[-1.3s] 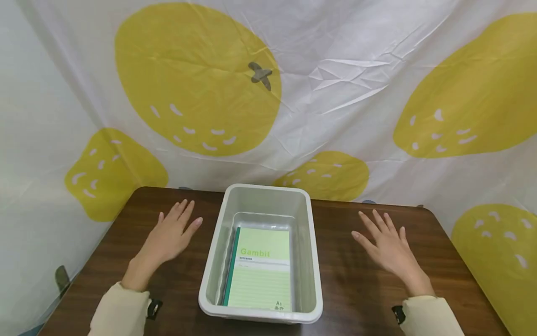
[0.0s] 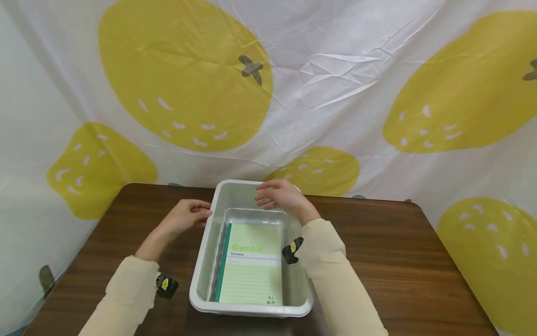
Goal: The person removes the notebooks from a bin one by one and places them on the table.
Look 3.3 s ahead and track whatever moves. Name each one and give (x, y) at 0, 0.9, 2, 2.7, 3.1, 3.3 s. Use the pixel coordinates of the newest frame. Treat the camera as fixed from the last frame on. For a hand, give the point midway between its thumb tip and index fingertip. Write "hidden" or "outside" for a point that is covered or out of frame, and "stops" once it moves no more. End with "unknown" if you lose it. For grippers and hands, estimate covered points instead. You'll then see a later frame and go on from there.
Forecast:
light green notebook with green spine: (251, 262) (249, 262) (249, 257) (245, 244) (254, 207) (270, 190)
right hand: (262, 190) (244, 216) (245, 210) (246, 192) (257, 150) (272, 130)

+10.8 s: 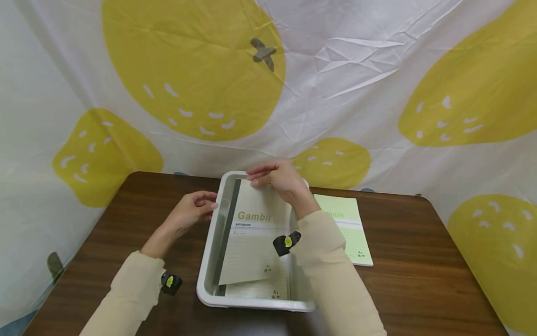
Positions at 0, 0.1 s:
right hand: (254, 178) (256, 166)

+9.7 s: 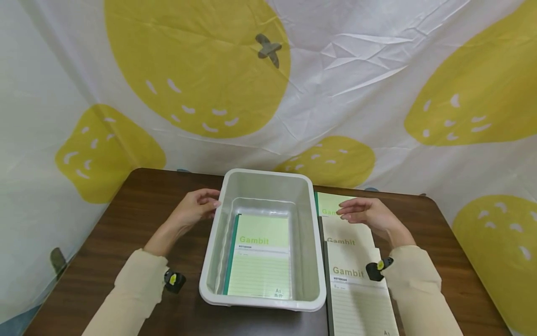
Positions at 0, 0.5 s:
right hand: (342, 209) (333, 183)

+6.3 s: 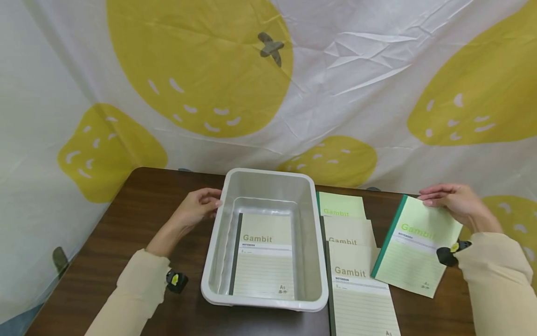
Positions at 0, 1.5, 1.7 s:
light green notebook with green spine: (417, 245) (408, 245) (405, 237)
right hand: (415, 195) (399, 234) (397, 227)

